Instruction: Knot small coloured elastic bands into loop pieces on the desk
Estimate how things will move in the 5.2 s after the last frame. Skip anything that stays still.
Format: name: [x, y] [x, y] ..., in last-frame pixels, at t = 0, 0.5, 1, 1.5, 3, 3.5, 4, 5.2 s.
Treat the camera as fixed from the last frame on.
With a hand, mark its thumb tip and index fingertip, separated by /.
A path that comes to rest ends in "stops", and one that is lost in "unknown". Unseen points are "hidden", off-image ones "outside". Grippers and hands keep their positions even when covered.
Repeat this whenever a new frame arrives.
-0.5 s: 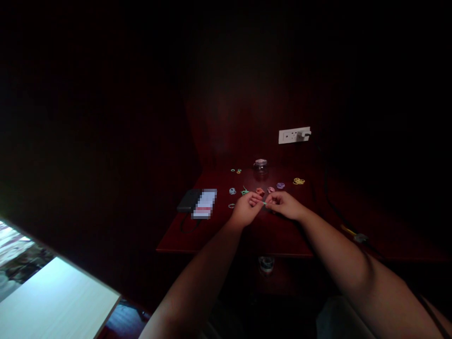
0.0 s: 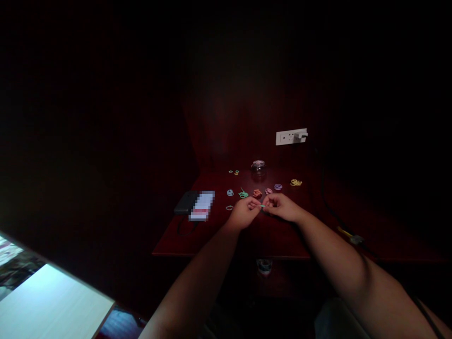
right hand: [262, 210]/[264, 209] [262, 208]/[265, 209] [264, 200]/[266, 203] [263, 199]/[266, 204] [261, 207]/[263, 207] [262, 206]/[263, 207] [264, 205]/[268, 206] [263, 210]/[266, 211]

